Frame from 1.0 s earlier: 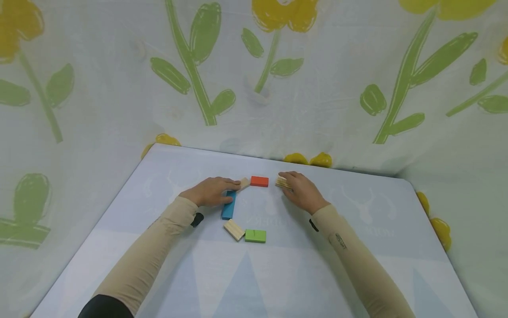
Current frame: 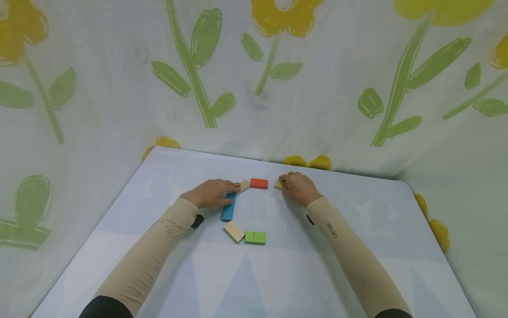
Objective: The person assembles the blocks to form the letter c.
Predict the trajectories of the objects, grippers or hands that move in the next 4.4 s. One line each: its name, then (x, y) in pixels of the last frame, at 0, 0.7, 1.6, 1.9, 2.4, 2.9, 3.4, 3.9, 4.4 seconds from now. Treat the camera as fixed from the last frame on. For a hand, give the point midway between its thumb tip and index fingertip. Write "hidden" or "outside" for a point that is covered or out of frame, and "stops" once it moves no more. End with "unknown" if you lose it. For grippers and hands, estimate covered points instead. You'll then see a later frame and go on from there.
right hand: (279, 185) (273, 189) (272, 189) (272, 190) (279, 183) (296, 179) (293, 181) (292, 182) (294, 185)

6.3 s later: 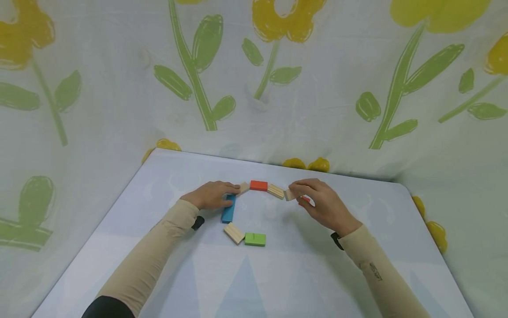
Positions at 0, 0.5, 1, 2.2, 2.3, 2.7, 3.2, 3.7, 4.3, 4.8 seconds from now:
plain tan wooden block: (291, 194) (281, 216) (275, 229) (273, 235) (273, 234) stops
right hand: (293, 196) (284, 217) (277, 230) (273, 236) (272, 236) (276, 232) (298, 215) (311, 203) (305, 199) (303, 202)

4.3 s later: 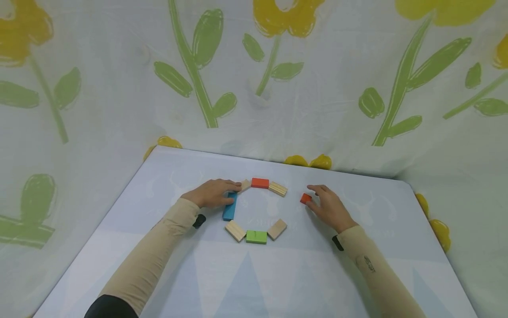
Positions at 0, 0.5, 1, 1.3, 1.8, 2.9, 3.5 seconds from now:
right hand: (306, 196) (304, 200) (305, 200) (308, 201) (311, 198) (294, 202) unknown

